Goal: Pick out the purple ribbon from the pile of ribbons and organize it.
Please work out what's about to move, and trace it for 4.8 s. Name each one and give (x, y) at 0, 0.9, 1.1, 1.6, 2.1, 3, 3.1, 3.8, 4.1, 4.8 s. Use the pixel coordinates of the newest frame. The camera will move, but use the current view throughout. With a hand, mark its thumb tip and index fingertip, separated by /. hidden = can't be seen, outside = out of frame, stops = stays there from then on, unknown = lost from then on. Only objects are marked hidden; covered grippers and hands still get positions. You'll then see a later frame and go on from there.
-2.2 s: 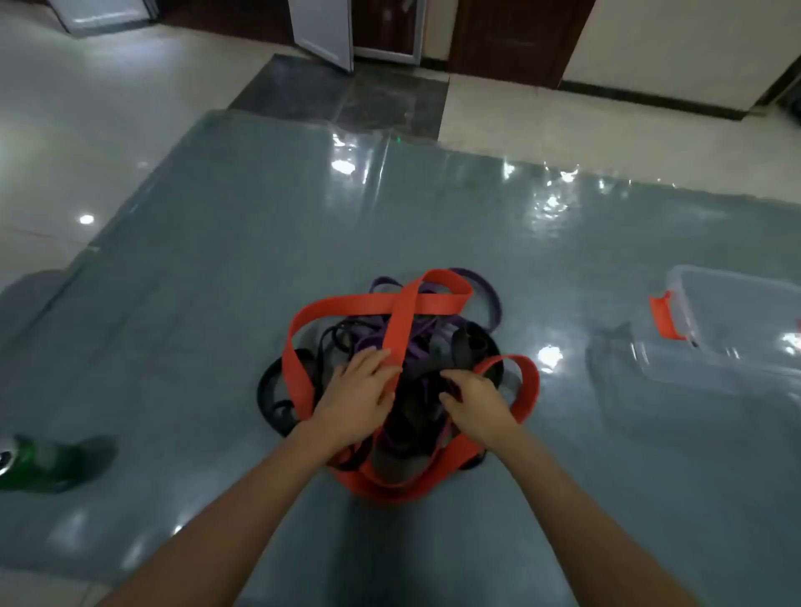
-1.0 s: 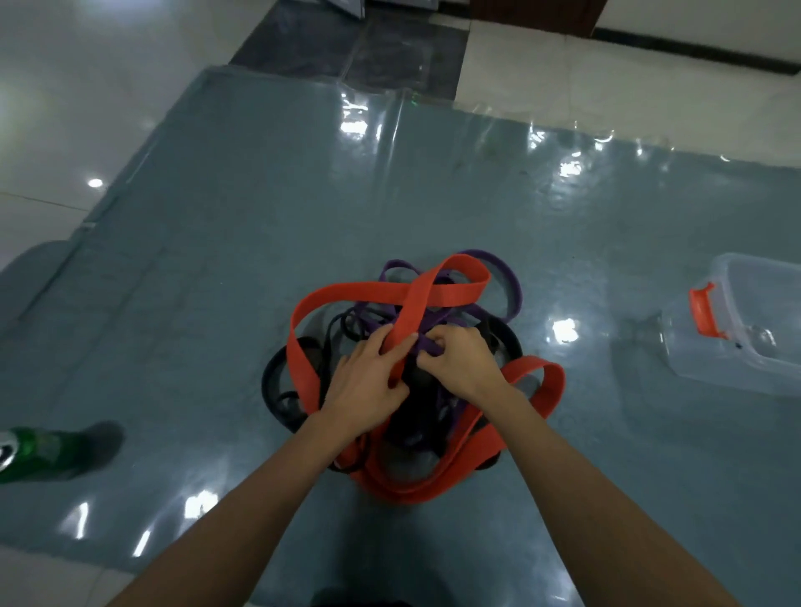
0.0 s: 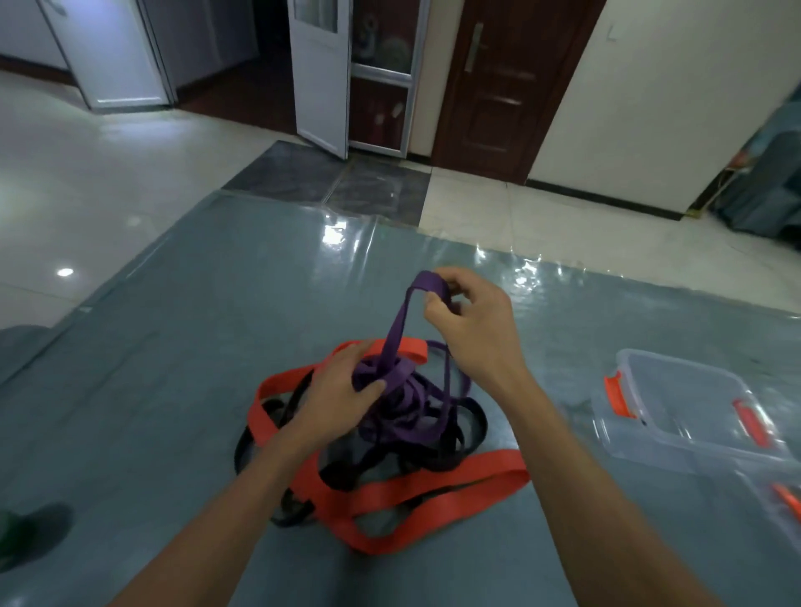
purple ribbon: (403, 375) (410, 381) (390, 407) (402, 421) (437, 399) (460, 308) (450, 318) (317, 433) (316, 433) (384, 400)
left hand: (382, 386)/(380, 345) (425, 293)/(421, 302) (407, 333)/(414, 332) (439, 349)/(438, 347) (490, 407)/(484, 389) (468, 227)/(501, 224) (461, 244)/(484, 242) (256, 476)/(261, 439) (274, 501)/(267, 464) (369, 435)/(366, 409)
right hand: (426, 296)/(421, 282) (483, 364)/(486, 331) (449, 372)/(465, 324) (438, 376)/(436, 351) (512, 329)/(500, 316) (544, 372)/(544, 360) (529, 378)/(528, 366) (372, 412)/(362, 379) (363, 423)/(356, 379) (422, 381)/(419, 361)

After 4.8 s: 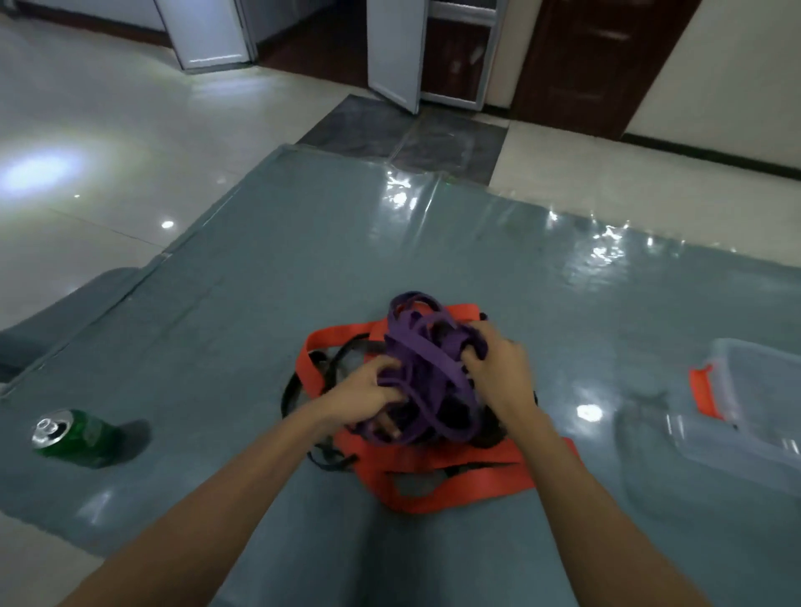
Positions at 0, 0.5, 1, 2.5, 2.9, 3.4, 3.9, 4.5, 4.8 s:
purple ribbon: (425, 365) (504, 338) (403, 376) (431, 295) (388, 379) (379, 394) (387, 396) (399, 396) (391, 380)
left hand: (406, 398)/(406, 372) (467, 346)/(489, 317) (337, 387)/(356, 369) (357, 287)/(365, 251) (309, 398)/(326, 374) (326, 386)/(338, 377) (423, 369)/(407, 358) (396, 383)/(379, 379) (394, 318)/(391, 322)
right hand: (467, 350)/(466, 329) (569, 317)/(570, 297) (453, 409)/(447, 408) (528, 246)/(532, 239) (433, 383)/(439, 367) (433, 382)/(444, 362) (453, 380)/(449, 365) (462, 371)/(460, 365) (492, 326)/(489, 320)

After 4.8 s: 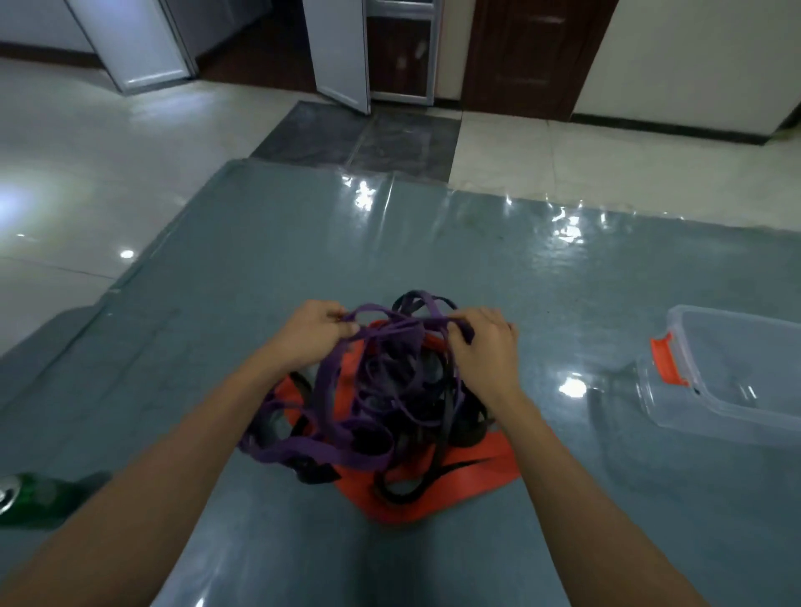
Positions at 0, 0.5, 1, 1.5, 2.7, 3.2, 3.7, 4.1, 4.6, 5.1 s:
purple ribbon: (357, 394) (339, 338) (302, 420) (293, 437) (349, 398) (352, 354) (342, 422) (327, 430) (318, 414) (315, 377)
left hand: (353, 330)/(350, 334) (303, 204)/(301, 228) (283, 305)/(276, 347) (276, 290)/(288, 349) (303, 284)/(311, 333) (279, 252)/(294, 300) (289, 376)/(298, 405) (327, 443)/(308, 449) (283, 380)/(274, 414) (284, 317)/(292, 350)
right hand: (452, 325)/(449, 320) (447, 258)/(443, 252) (352, 414)/(353, 372) (326, 376)/(319, 361) (442, 277)/(432, 304) (482, 163)/(438, 211) (435, 379)/(425, 386) (373, 412)/(379, 368) (368, 429)/(375, 390) (370, 363)/(370, 344)

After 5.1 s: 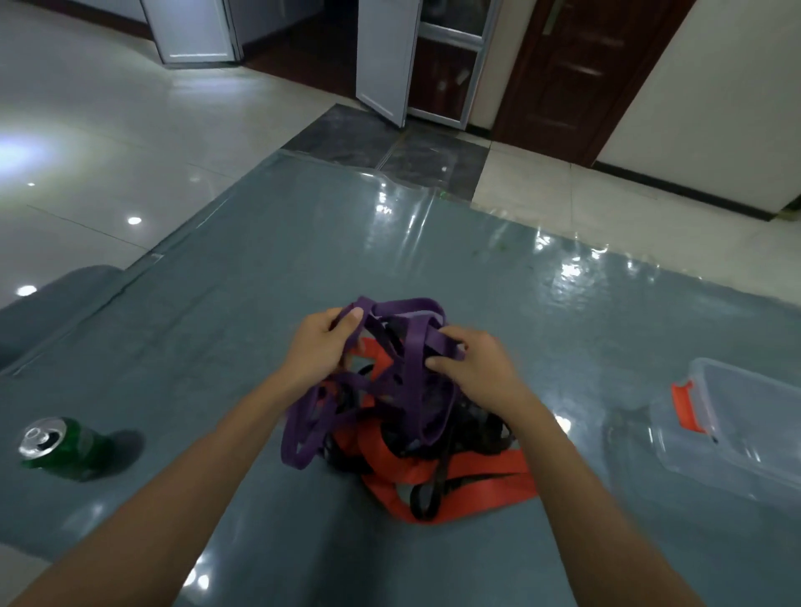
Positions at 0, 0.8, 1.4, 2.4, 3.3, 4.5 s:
purple ribbon: (376, 369) (407, 368) (423, 366) (419, 388) (415, 386) (373, 388)
purple ribbon: hidden hidden hidden (591, 305) (534, 400) (534, 400)
black ribbon: (451, 432) (468, 416) (490, 414) (599, 435) (463, 434) (463, 434)
left hand: (355, 307)/(357, 340) (407, 267)/(412, 294) (418, 245)/(417, 272) (400, 281)/(393, 310) (392, 358)/(392, 370) (332, 367)/(332, 380)
right hand: (429, 364)/(429, 346) (500, 296)/(496, 298) (562, 205)/(560, 196) outside (458, 389)/(474, 353) (441, 365)/(430, 353)

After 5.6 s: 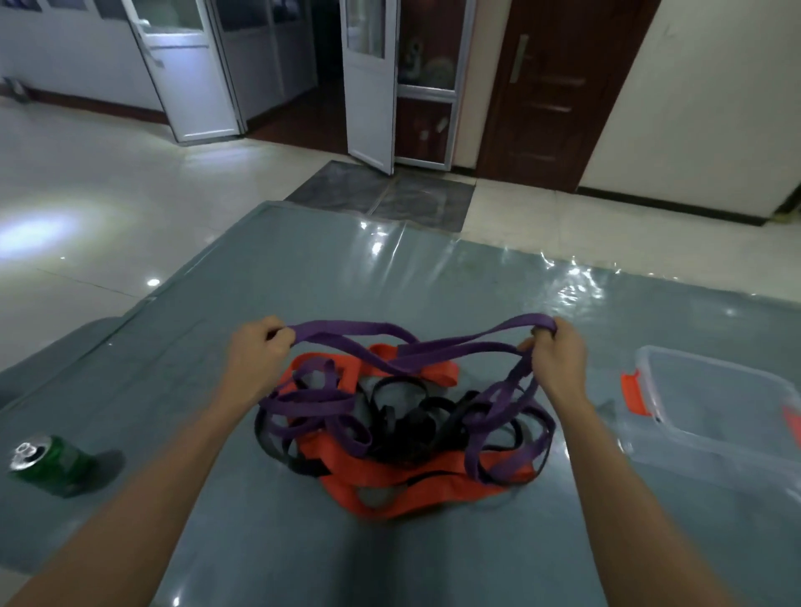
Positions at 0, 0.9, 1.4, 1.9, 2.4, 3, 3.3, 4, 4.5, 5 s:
purple ribbon: (325, 382) (365, 411) (365, 412) (350, 416) (313, 420) (194, 398) (161, 347) (649, 335) outside outside
purple ribbon: (507, 407) (506, 430) (464, 427) (488, 452) (488, 442) stops
left hand: (286, 334)/(277, 349) (357, 425)/(332, 433) (355, 393)/(340, 397) (336, 403)/(319, 397) (290, 474)/(276, 426) (234, 385)/(246, 365) (245, 307)/(261, 285) (517, 298)/(544, 268) outside (747, 529)/(779, 502)
right hand: (547, 332)/(534, 332) (416, 426)/(433, 385) (453, 372)/(453, 360) (506, 445)/(508, 414) (402, 459)/(399, 427) (276, 402)/(285, 357) (278, 351)/(290, 324) (651, 327)/(658, 293) outside outside

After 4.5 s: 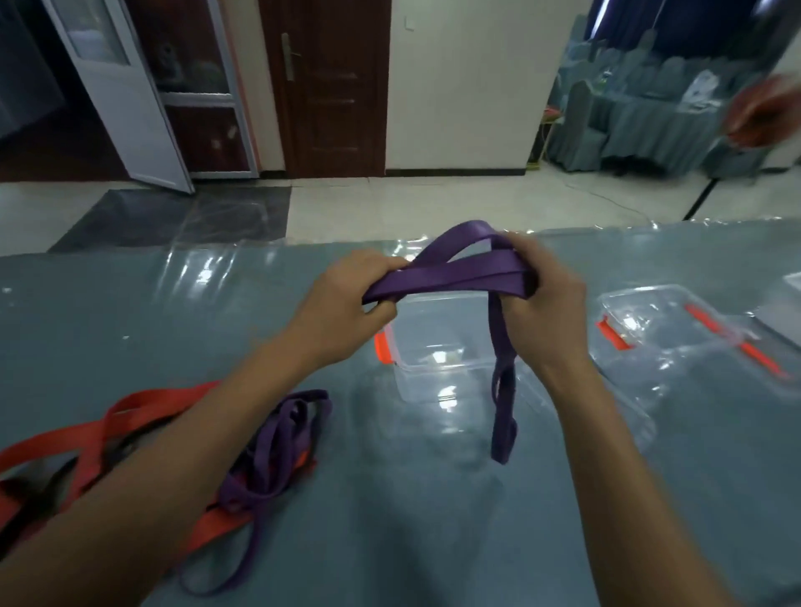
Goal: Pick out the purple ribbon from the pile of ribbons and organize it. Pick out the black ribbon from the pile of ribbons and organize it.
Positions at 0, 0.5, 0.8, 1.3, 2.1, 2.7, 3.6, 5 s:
purple ribbon: (466, 278) (525, 417) (517, 440) (492, 443) (399, 468) stops
purple ribbon: (269, 457) (269, 457) (269, 457) (269, 457) (254, 446) (213, 430) (153, 399) (210, 465)
left hand: (387, 299)/(404, 267) (453, 425)/(470, 393) (435, 451)/(449, 427) (410, 457)/(409, 426) (196, 513)/(193, 454) (118, 435)/(146, 403) (110, 400)/(89, 355) (147, 510)/(156, 489)
right hand: (508, 283)/(495, 238) (538, 435)/(526, 413) (507, 468)/(506, 432) (445, 462)/(450, 420) (229, 518)/(242, 433) (224, 398)/(211, 383) (104, 367)/(103, 344) (191, 558)/(212, 487)

